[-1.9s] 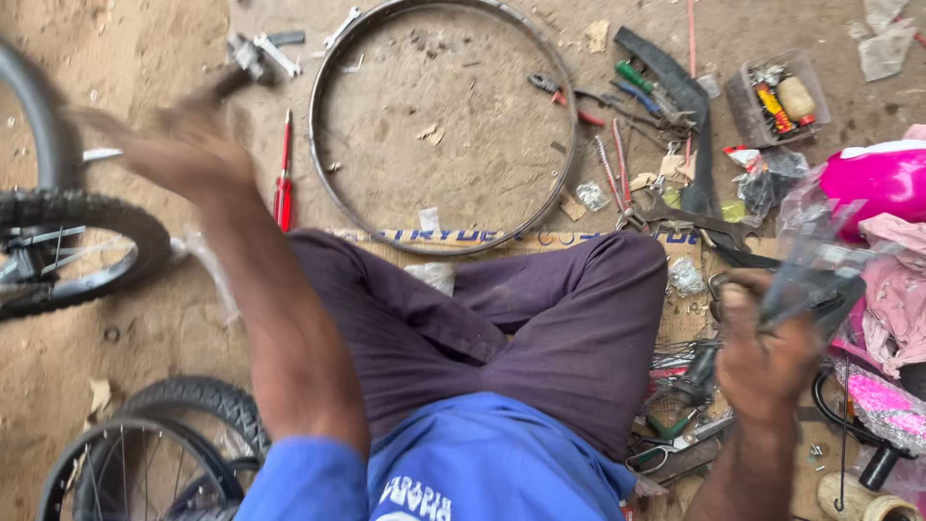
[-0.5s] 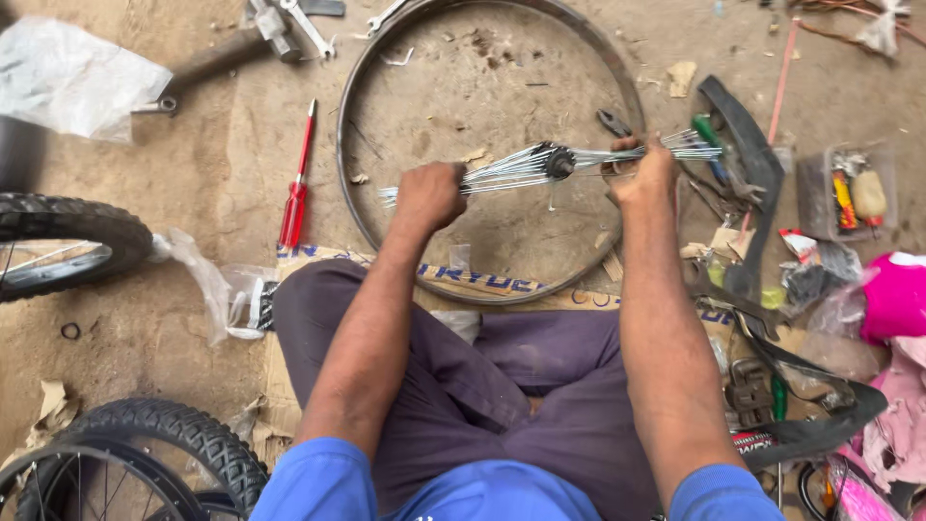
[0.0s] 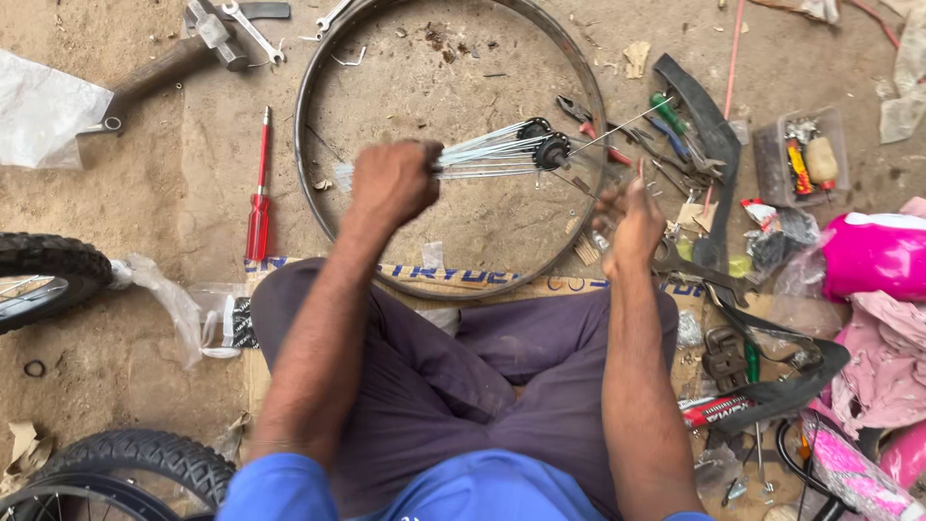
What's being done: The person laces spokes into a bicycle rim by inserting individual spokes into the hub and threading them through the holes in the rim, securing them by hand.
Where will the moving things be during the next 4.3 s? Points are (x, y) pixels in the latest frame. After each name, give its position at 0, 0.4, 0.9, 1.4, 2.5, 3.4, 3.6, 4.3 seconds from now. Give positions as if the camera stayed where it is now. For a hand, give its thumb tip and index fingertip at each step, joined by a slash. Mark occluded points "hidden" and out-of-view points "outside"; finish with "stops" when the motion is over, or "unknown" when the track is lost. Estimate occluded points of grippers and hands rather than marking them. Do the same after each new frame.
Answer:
black wheel hub with spokes: (543, 145) (605, 215) (595, 259) (571, 262) (482, 140) (495, 165) (499, 162) (503, 163)
left hand: (425, 166)/(435, 160) (466, 93)/(444, 141) (458, 149)/(449, 169) (402, 237)/(410, 213) (403, 203)/(401, 192) (420, 213)/(419, 202) (417, 207)/(419, 198) (442, 202)/(443, 194)
right hand: (638, 183)/(616, 186) (676, 254)/(664, 247) (602, 241)/(513, 248) (554, 271)/(524, 244) (572, 180)/(574, 168) (542, 189)/(548, 189) (541, 245)/(545, 242) (498, 254)/(491, 254)

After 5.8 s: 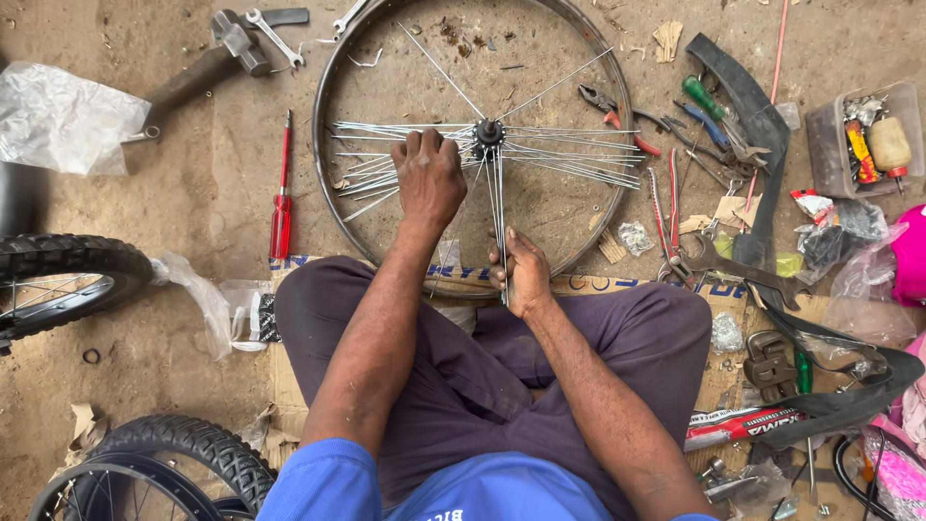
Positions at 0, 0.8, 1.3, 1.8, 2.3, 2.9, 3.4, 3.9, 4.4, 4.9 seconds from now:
metal bicycle rim: (472, 137) (472, 137) (472, 137) (470, 125) (428, 124) (463, 164) (463, 192) (457, 193) stops
black wheel hub with spokes: (488, 136) (489, 138) (484, 133) (479, 121) (446, 103) (471, 145) (474, 175) (480, 181) (469, 188) (467, 184)
left hand: (451, 157)/(449, 153) (485, 205)/(482, 203) (493, 209)/(489, 208) (462, 269)/(461, 264) (679, 315)/(772, 300) (453, 256)/(459, 252) (449, 229)/(452, 218) (465, 278)/(464, 267) (494, 303)/(491, 308) (492, 307)/(486, 312)
right hand: (513, 231)/(491, 233) (494, 240)/(496, 236) (508, 248)/(498, 254) (493, 241)/(496, 236) (504, 271)/(500, 261) (483, 260)/(484, 260) (486, 280)/(491, 276) (483, 280)/(486, 276) (486, 283)/(491, 281) (504, 269)/(499, 266)

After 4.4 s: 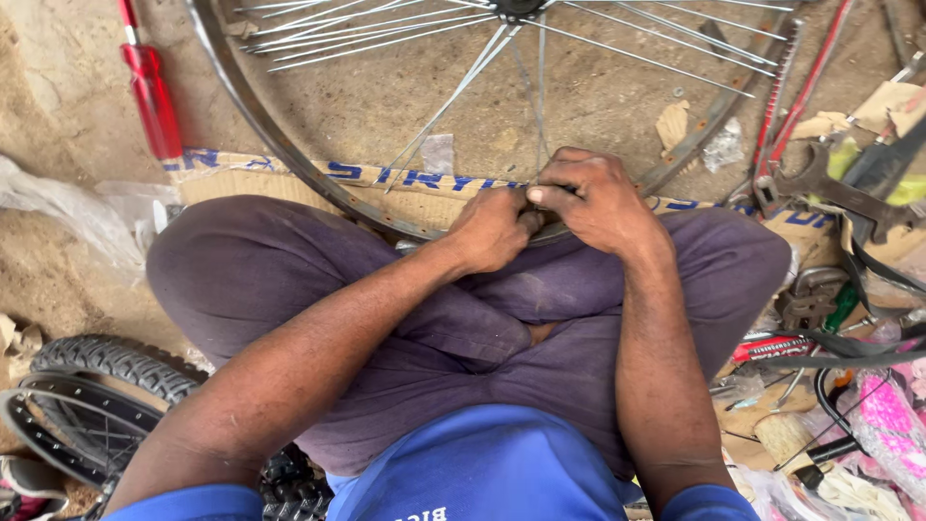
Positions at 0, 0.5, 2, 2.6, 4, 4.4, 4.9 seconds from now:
metal bicycle rim: (495, 29) (485, 24) (326, 78) outside outside outside outside
black wheel hub with spokes: (517, 6) outside (368, 71) outside outside outside outside
handful of small metal spoke nipples: hidden hidden (591, 299) (591, 299) (691, 163) (717, 175) outside
left hand: (541, 218)/(531, 216) (535, 221)/(523, 219) (391, 237)/(388, 242) (570, 93)/(540, 101) (529, 92)/(506, 99) (510, 83)/(483, 99) (532, 86)/(511, 100)
right hand: (534, 194)/(541, 188) (565, 175)/(557, 166) outside (728, 205)/(773, 185) (695, 196)/(703, 181) (717, 185)/(721, 179) outside

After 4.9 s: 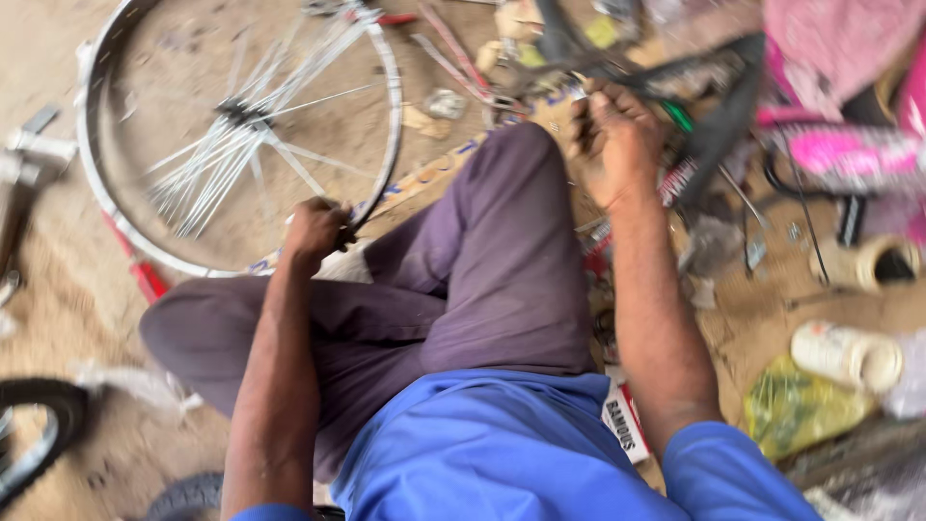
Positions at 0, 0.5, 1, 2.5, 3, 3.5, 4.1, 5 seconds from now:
metal bicycle rim: (239, 123) (257, 122) (256, 136) (259, 141) (258, 137) (261, 142) (249, 154) (252, 160)
black wheel hub with spokes: (243, 114) (251, 107) (252, 125) (259, 126) (262, 121) (276, 120) (267, 132) (270, 141)
handful of small metal spoke nipples: (584, 93) (420, 237) (416, 227) (411, 230) (427, 240) (428, 217) (419, 223) (415, 216)
left hand: (347, 204)/(347, 218) (375, 195)/(372, 204) (377, 193)/(376, 205) (382, 195)/(375, 206) (370, 210)/(369, 219) (356, 217)/(341, 208) (375, 207)/(373, 200) (383, 216)/(377, 196)
right hand: (595, 103)/(587, 96) (406, 226)/(405, 224) (404, 223)/(406, 210) (407, 197)/(394, 204) (404, 216)/(400, 216) (418, 202)/(409, 193) (409, 216)/(408, 208) (402, 209)/(403, 199)

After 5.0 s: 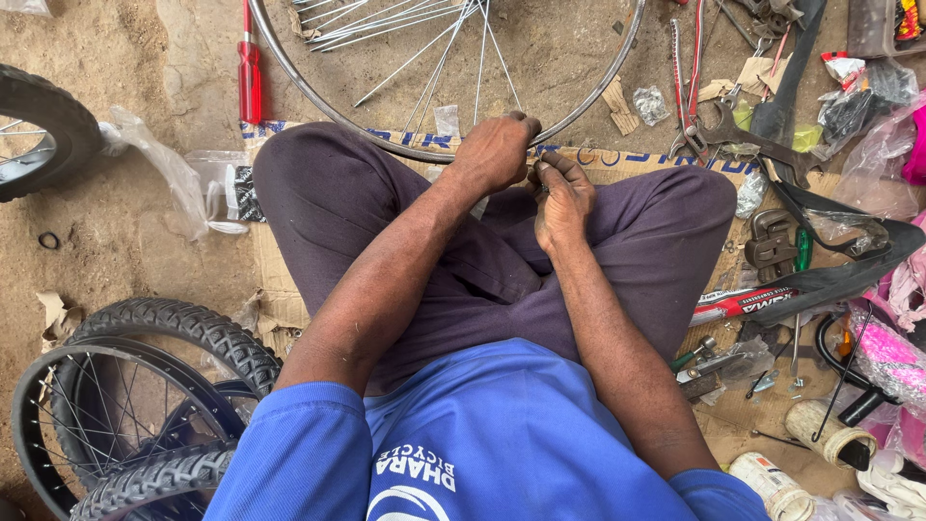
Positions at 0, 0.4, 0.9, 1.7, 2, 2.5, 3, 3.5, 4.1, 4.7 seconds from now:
metal bicycle rim: (446, 12) (449, 8) (458, 5) outside outside outside outside outside outside outside
black wheel hub with spokes: (472, 3) outside outside outside outside outside outside outside outside outside
handful of small metal spoke nipples: (540, 175) (543, 179) (547, 181) (542, 177) (603, 161) (639, 136) (630, 151) (626, 143) (632, 134) (608, 142)
left hand: (521, 158)/(528, 135) (520, 151)/(527, 135) (531, 164)/(533, 134) (524, 157)/(537, 124) (540, 179)/(525, 153) (490, 184)/(479, 180) (521, 1)/outside outside outside (545, 144)/(533, 144)
right hand: (543, 164)/(546, 154) (558, 154)/(554, 145) (569, 142)/(547, 137) (552, 151)/(550, 130) (611, 137)/(616, 129) (669, 108)/(659, 107) (644, 122)/(645, 113) (636, 116)/(636, 106) (652, 101)/(648, 99) (618, 119)/(620, 110)

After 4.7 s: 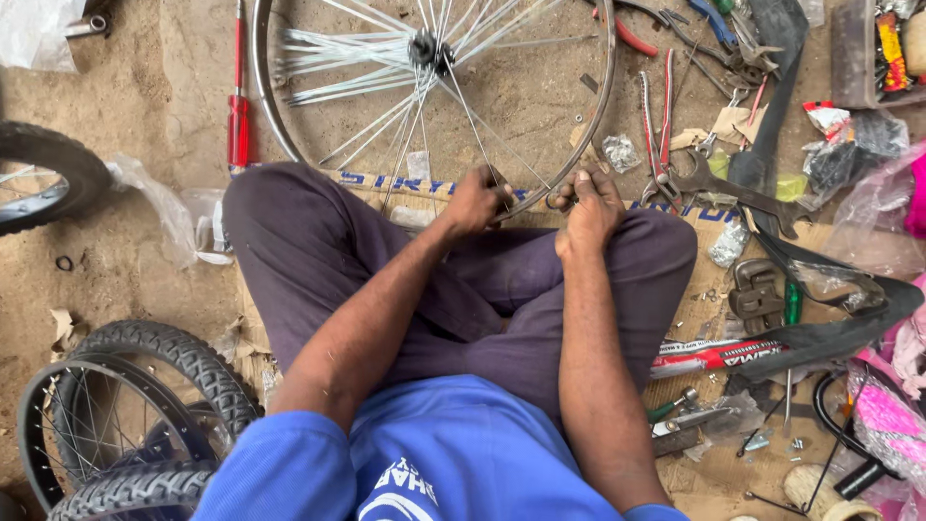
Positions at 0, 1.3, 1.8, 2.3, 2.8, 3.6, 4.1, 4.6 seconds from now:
metal bicycle rim: (433, 65) (451, 87) (469, 96) (453, 87) (429, 58) (424, 57) stops
black wheel hub with spokes: (427, 52) (464, 74) (479, 77) (463, 68) (447, 44) (438, 44) stops
handful of small metal spoke nipples: (573, 195) (565, 194) (561, 196) (553, 192) (513, 240) (501, 239) (501, 221) (497, 233)
left hand: (513, 196)/(504, 195) (517, 159)/(505, 182) (507, 164)/(501, 184) (507, 175)/(496, 190) (504, 174)/(490, 185) (511, 172)/(494, 184) (508, 177)/(490, 187) (501, 177)/(486, 186)
right hand: (581, 174)/(584, 165) (575, 173)/(577, 161) (572, 176)/(569, 163) (563, 176)/(559, 166) (514, 219)/(513, 209) (526, 202)/(508, 198) stops

